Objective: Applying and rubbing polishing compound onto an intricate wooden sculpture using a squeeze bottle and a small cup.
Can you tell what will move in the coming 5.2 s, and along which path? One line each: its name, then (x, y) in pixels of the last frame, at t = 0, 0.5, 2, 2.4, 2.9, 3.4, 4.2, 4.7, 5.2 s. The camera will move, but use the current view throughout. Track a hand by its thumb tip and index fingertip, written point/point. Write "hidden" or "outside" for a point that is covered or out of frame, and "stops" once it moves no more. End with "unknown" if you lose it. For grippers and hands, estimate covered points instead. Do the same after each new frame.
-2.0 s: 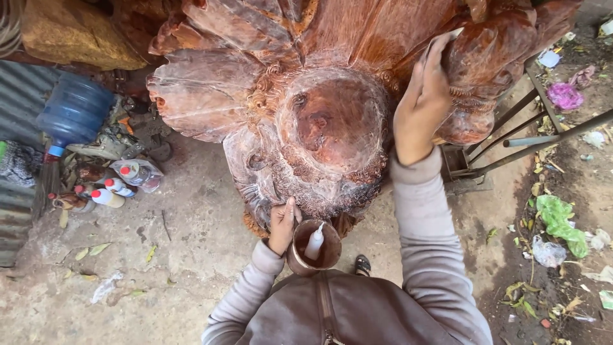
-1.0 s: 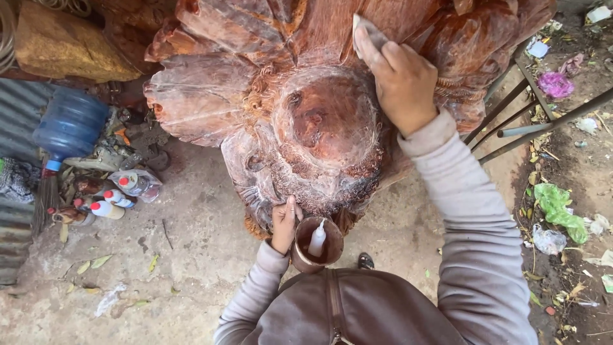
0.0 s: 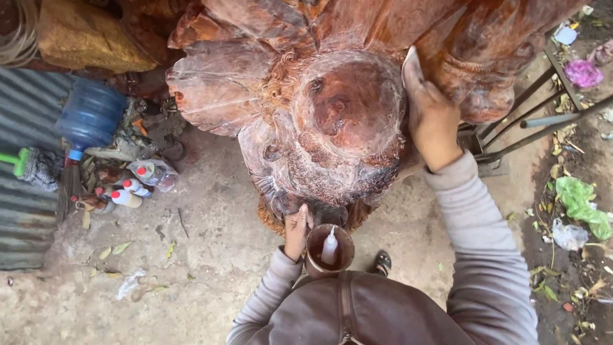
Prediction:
small brown cup: (329, 249) (345, 282) (260, 335) (269, 288) (295, 271) (285, 258) (289, 260) (280, 251) (277, 252)
white squeeze bottle: (329, 247) (345, 282) (260, 330) (269, 282) (294, 266) (284, 252) (290, 254) (286, 242) (283, 243)
folded piece of sandpaper: (412, 65) (379, 242) (283, 305) (346, 236) (349, 175) (340, 174) (357, 173) stops
left hand: (302, 204)/(310, 229) (326, 233)/(329, 258) (250, 311)/(233, 329) (248, 248)/(242, 274) (264, 236)/(268, 262) (256, 222)/(258, 249) (260, 226)/(261, 252) (253, 214)/(252, 237) (249, 218)/(248, 238)
right hand: (412, 88)/(404, 64) (382, 246)/(378, 243) (281, 305)/(276, 301) (351, 238)/(347, 228) (354, 178)/(343, 173) (348, 172)/(342, 166) (363, 176)/(358, 169) stops

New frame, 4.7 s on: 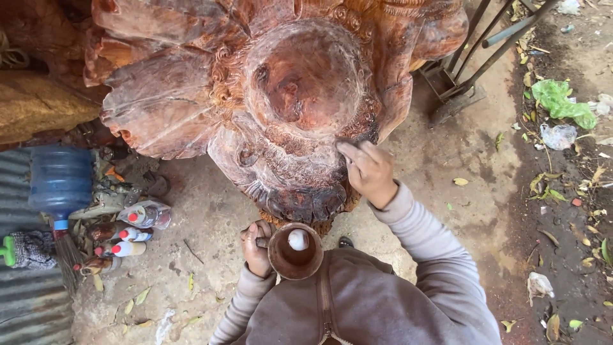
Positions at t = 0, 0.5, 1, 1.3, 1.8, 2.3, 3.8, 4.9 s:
small brown cup: (295, 251) (292, 252) (302, 255) (300, 257) (294, 258) (299, 255) (291, 263) (182, 251)
white squeeze bottle: (298, 240) (295, 242) (305, 245) (302, 246) (297, 249) (300, 246) (286, 254) (182, 240)
folded piece of sandpaper: (342, 147) (343, 145) (354, 147) (360, 145) (374, 137) (359, 150) (312, 224) (273, 173)
left hand: (255, 224)/(263, 247) (253, 230)/(260, 249) (264, 229)/(271, 250) (260, 232)/(269, 255) (254, 235)/(263, 258) (261, 233)/(268, 255) (251, 247)/(261, 267) (150, 223)/(151, 244)
right hand: (357, 152)/(344, 144) (354, 151)/(344, 144) (361, 149)/(351, 141) (358, 149)/(349, 142) (375, 145)/(372, 137) (369, 158)/(360, 154) (311, 229)/(304, 221) (268, 167)/(270, 172)

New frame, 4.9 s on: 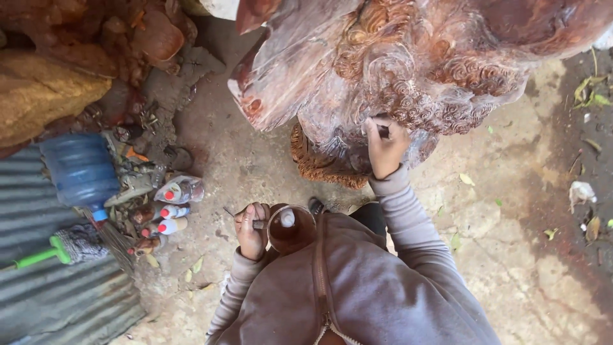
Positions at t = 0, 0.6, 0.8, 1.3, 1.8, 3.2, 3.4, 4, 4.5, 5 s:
small brown cup: (291, 229) (291, 219) (293, 225) (331, 230) (374, 234) (414, 221) (402, 221) (366, 223) (354, 225) (354, 224)
white squeeze bottle: (287, 218) (288, 207) (293, 214) (329, 220) (377, 227) (428, 228) (435, 232) (407, 174) (405, 142) (406, 136)
folded piece of sandpaper: (372, 126) (373, 132) (371, 131) (341, 194) (402, 206) (423, 194) (404, 191) (350, 197) (335, 201) (335, 200)
left hand: (250, 207)/(256, 228) (255, 193)/(256, 215) (258, 195)/(260, 218) (302, 198)/(300, 219) (358, 211)/(346, 224) (409, 196)/(402, 194) (390, 197)/(387, 192) (336, 212)/(340, 215) (324, 216)/(328, 220) (325, 216)/(328, 222)
right hand: (364, 119)/(369, 125) (363, 122)/(369, 129) (360, 122)/(365, 130) (341, 193)/(337, 191) (403, 204)/(401, 198) (420, 234)/(427, 230) (424, 238)/(433, 225) (392, 181)/(400, 162) (396, 150)/(405, 132) (401, 144)/(412, 129)

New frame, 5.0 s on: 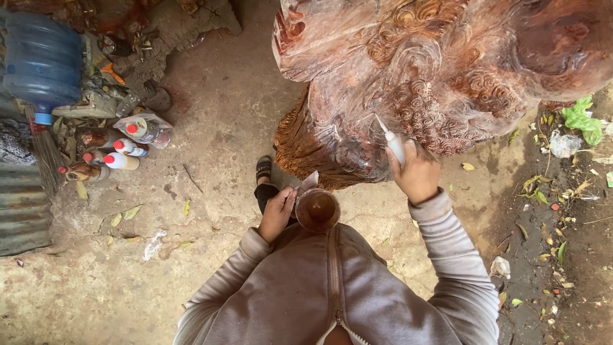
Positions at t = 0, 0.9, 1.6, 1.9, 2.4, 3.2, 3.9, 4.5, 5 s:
small brown cup: (318, 210) (318, 210) (317, 210) (317, 211) (316, 209) (330, 218) (352, 223) (361, 222) (369, 227)
white squeeze bottle: (395, 146) (396, 146) (392, 147) (391, 148) (330, 198) (341, 214) (367, 220) (376, 229) (379, 230)
folded piece of sandpaper: (308, 182) (309, 182) (308, 183) (309, 182) (304, 188) (321, 212) (333, 224) (347, 226) (348, 232)
left hand: (294, 193)/(294, 200) (294, 193)/(295, 200) (292, 193)/(293, 201) (294, 195)/(295, 202) (290, 192)/(288, 205) (312, 213)/(315, 216) (327, 212)/(321, 217) (345, 210)/(354, 204) (360, 217)/(363, 215)
right hand: (388, 151)/(402, 141) (386, 150)/(402, 146) (382, 151)/(398, 147) (382, 153)/(395, 144) (328, 200)/(328, 190) (336, 221)/(342, 208) (364, 222)/(370, 215) (370, 232)/(380, 224) (372, 234)/(383, 227)

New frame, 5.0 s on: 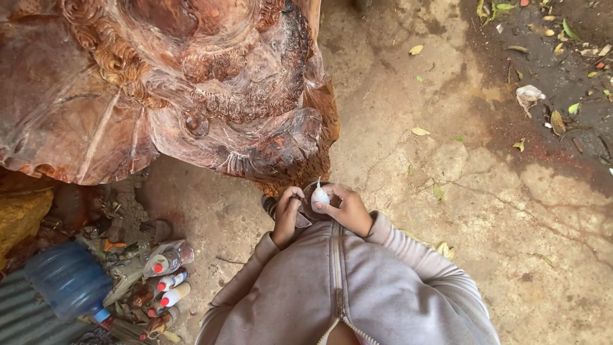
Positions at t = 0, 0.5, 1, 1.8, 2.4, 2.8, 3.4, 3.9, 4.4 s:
small brown cup: (316, 200) (325, 198) (329, 202) (336, 202) (338, 203) (341, 203) (340, 197) stops
white squeeze bottle: (320, 197) (321, 204) (325, 200) (334, 206) (334, 204) (337, 206) hidden hidden hidden
folded piece of sandpaper: (303, 219) (310, 224) (310, 221) (314, 223) stops
left hand: (302, 200)/(303, 197) (327, 209)/(319, 192) (330, 210)/(322, 194) (335, 215)/(334, 199) (337, 213)/(333, 198) (339, 214)/(337, 197) (338, 202)/(341, 200) (336, 202)/(336, 202) (337, 201)/(336, 202)
right hand: (316, 206)/(321, 192) (315, 212)/(320, 197) (336, 202)/(340, 188) (356, 202)/(360, 198) (353, 193)/(365, 206) (356, 196)/(368, 208) (337, 204)/(344, 202) stops

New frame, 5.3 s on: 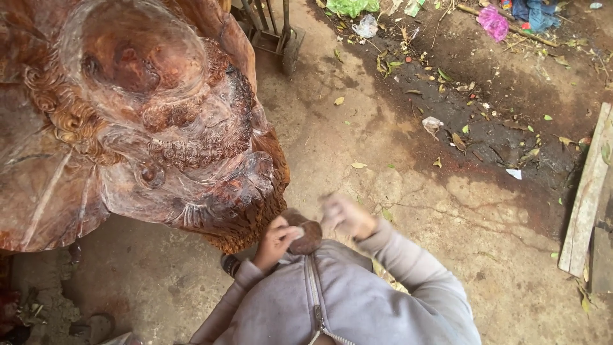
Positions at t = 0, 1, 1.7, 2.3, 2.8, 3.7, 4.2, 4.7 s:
small brown cup: (303, 235) (276, 236) (250, 262) (235, 278) stops
white squeeze bottle: (296, 233) (278, 239) (258, 255) (231, 181) (225, 172) stops
folded piece of sandpaper: hidden (278, 260) (245, 286) (227, 298) stops
left hand: (296, 233)/(298, 232) (282, 230)/(280, 226) (231, 262)/(232, 253) (206, 281)/(214, 273) stops
right hand: (325, 200)/(334, 207) (285, 247)/(286, 231) (263, 263)/(250, 248) (228, 193)/(232, 181) (226, 179)/(227, 171) stops

